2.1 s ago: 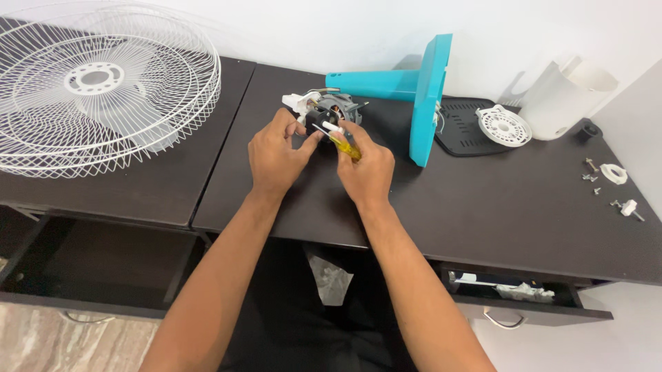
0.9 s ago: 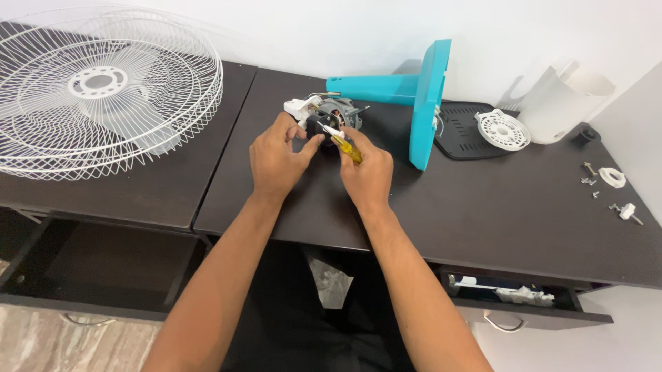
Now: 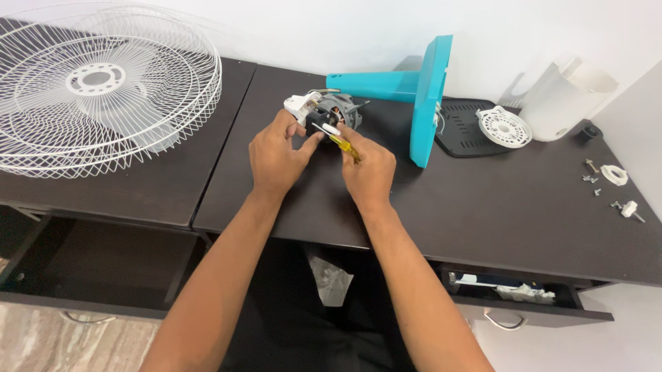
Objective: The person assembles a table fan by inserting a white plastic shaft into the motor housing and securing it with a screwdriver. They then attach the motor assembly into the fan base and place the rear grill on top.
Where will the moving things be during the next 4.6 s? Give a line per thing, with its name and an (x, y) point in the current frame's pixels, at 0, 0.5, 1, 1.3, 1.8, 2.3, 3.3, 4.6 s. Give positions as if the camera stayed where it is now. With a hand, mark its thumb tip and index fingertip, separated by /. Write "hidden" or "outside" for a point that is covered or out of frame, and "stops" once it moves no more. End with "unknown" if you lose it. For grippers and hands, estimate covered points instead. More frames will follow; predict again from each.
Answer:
yellow-handled screwdriver: (343, 144) (348, 149) (338, 159) (333, 159) (356, 141) (337, 147) (349, 139) (347, 138)
left hand: (321, 134)/(291, 135) (318, 135)/(300, 123) (318, 137)/(303, 114) (318, 137)/(305, 116) (311, 135)/(296, 115) (314, 133)/(291, 124) (317, 136)/(299, 132) (317, 140)/(295, 106)
right hand: (342, 146)/(341, 123) (348, 146)/(346, 128) (340, 153)/(338, 137) (335, 149)/(335, 140) (349, 133)/(352, 119) (326, 141)/(321, 137) (331, 135)/(333, 134) (329, 132)/(331, 133)

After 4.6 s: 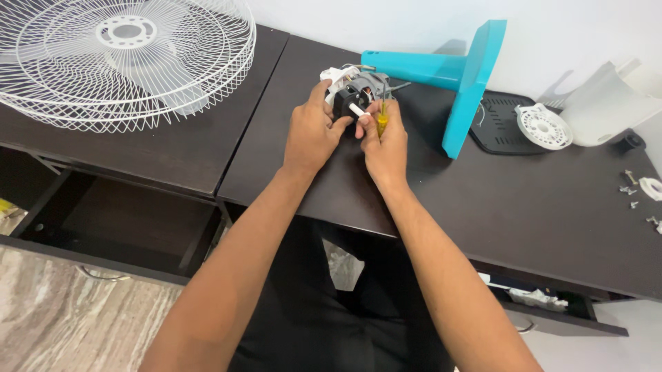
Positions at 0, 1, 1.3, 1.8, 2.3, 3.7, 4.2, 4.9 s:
yellow-handled screwdriver: (382, 120) (387, 116) (390, 119) (389, 121) (393, 118) (385, 119) (375, 128) (402, 143)
left hand: (349, 119)/(331, 80) (349, 111)/(335, 90) (347, 110)/(334, 89) (347, 111)/(336, 96) (350, 116)/(338, 97) (352, 117)/(340, 101) (351, 116)/(340, 101) (347, 117)/(327, 95)
right hand: (363, 112)/(366, 113) (372, 107)/(362, 108) (373, 109)/(361, 112) (376, 112)/(365, 119) (374, 111)/(370, 117) (374, 104)/(363, 138) (355, 118)/(368, 117) (400, 115)/(403, 109)

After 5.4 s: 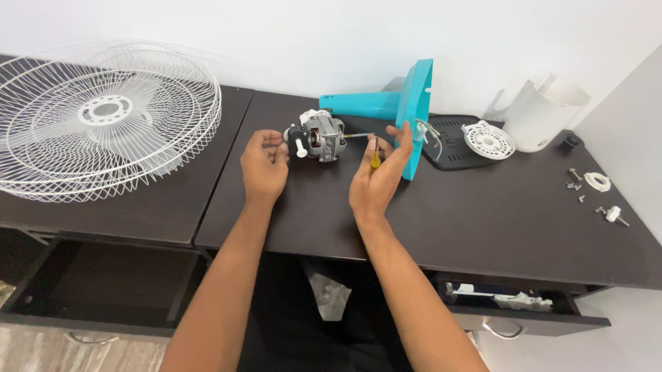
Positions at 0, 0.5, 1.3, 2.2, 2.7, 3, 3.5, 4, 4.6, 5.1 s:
grey fan motor assembly: (322, 137) (320, 137) (318, 144) (302, 140) (294, 143) (310, 138) (288, 138) stops
yellow-handled screwdriver: (375, 159) (377, 153) (363, 156) (363, 156) (376, 160) (453, 162) (562, 153) (547, 155) (585, 169) (586, 151)
white plastic motor cover: (544, 115) (544, 115) (544, 115) (544, 115) (544, 115) (544, 115) (544, 115) (567, 103) (580, 124) (576, 101)
left hand: (284, 143)/(280, 136) (309, 152)/(284, 132) (295, 150)/(277, 143) (269, 134)/(263, 132) (274, 142)/(262, 137) (321, 131)/(320, 132) (550, 164)/(578, 141) (556, 128)/(610, 72) (564, 123)/(572, 115) (545, 97)/(578, 72)
right hand: (372, 141)/(406, 121) (373, 144)/(399, 130) (358, 150)/(368, 143) (359, 162)/(353, 160) (371, 157)/(366, 154) (446, 146)/(439, 144) (551, 140)/(552, 146) (542, 150)/(542, 151) (581, 158)/(584, 154) (583, 136)/(585, 119)

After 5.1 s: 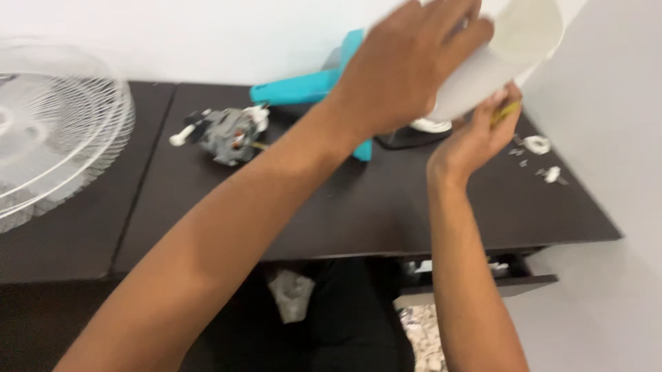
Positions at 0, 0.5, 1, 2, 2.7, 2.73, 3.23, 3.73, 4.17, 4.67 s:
grey fan motor assembly: (228, 135) (228, 135) (228, 135) (213, 128) (186, 124) (186, 124) (173, 127) (159, 122) (157, 58) (165, 25)
yellow-handled screwdriver: (506, 110) (321, 148) (314, 147) (309, 136) hidden hidden hidden hidden hidden (220, 216)
white plastic motor cover: (496, 57) (278, 106) (245, 155) (263, 153) (266, 162) (265, 163) (262, 172) (243, 169) (232, 160) (208, 163)
teal fan base with stand: (333, 81) (333, 81) (333, 81) (333, 81) (333, 81) (333, 81) (333, 81) (333, 81) (322, 74) (304, 114)
left hand: (454, 54)/(480, 21) (304, 169)/(236, 85) (277, 194)/(208, 127) (219, 164)/(204, 115) (240, 136)/(234, 111) (243, 136)/(237, 113) (234, 137)/(230, 135) (228, 109)/(216, 113) outside/(148, 12) outside
right hand: (501, 94)/(503, 76) (318, 139)/(313, 128) (316, 141)/(311, 137) (318, 137)/(316, 123) (310, 123)/(308, 95) (311, 123)/(310, 94) (364, 150)/(342, 120) (249, 225)/(301, 131) (253, 207)/(284, 129) (248, 203)/(266, 138)

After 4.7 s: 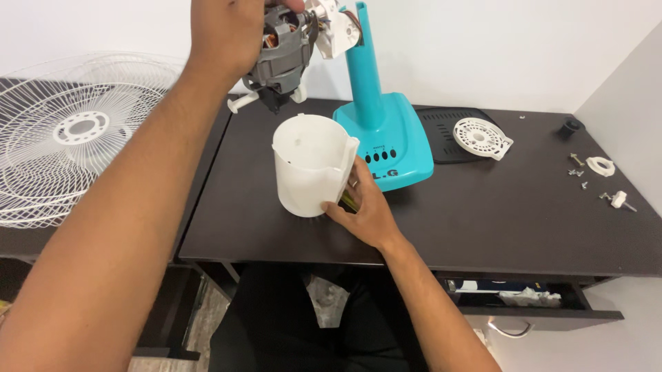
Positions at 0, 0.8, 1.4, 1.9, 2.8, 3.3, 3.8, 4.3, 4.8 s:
grey fan motor assembly: (279, 52) (287, 56) (278, 49) (299, 70) (302, 93) (298, 106) (296, 115) (297, 125) (292, 130)
white plastic motor cover: (312, 166) (296, 172) (296, 172) (296, 172) (296, 172) (296, 172) (293, 170) (288, 172) (284, 172)
teal fan base with stand: (380, 129) (362, 134) (499, 46) (505, 68) (475, 101) (473, 126) stops
left hand: outside outside/(292, 16) outside/(292, 21) outside/(311, 39) (286, 4)/(314, 51) (275, 30)/(306, 69) (278, 42)/(304, 82) (294, 58)/(310, 95) (294, 67)/(302, 99)
right hand: (322, 208)/(343, 149) (385, 155)/(426, 147) (558, 23)/outside (550, 21)/outside (496, 59)/(515, 21) (285, 255)/(356, 174) (331, 177)/(331, 146) (285, 206)/(337, 133) (268, 193)/(318, 135)

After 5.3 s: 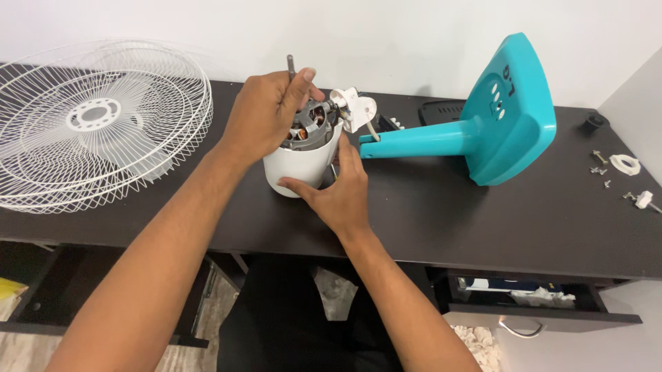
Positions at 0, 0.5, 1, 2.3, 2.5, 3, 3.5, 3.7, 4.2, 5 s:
grey fan motor assembly: (310, 124) (311, 128) (316, 125) (303, 120) (304, 120) (335, 130) (361, 150) (365, 161) (362, 159) (349, 159)
white plastic motor cover: (301, 160) (300, 158) (301, 158) (296, 141) (297, 138) (300, 135) (313, 153) (314, 155) (317, 152) (310, 151)
left hand: (312, 74)/(315, 103) (318, 83)/(306, 118) (322, 91)/(311, 115) (316, 171)/(275, 111) (314, 184)/(283, 122) (315, 179)/(283, 115) (317, 183)/(282, 120) (316, 186)/(285, 120) (322, 192)/(284, 114) (319, 176)/(280, 114)
right hand: (280, 182)/(338, 124) (280, 179)/(334, 127) (284, 175)/(335, 131) (339, 149)/(356, 127) (342, 147)/(363, 116) (365, 137)/(370, 87) (358, 162)/(369, 148) (354, 175)/(370, 154) (350, 167)/(354, 188) (357, 154)/(353, 177)

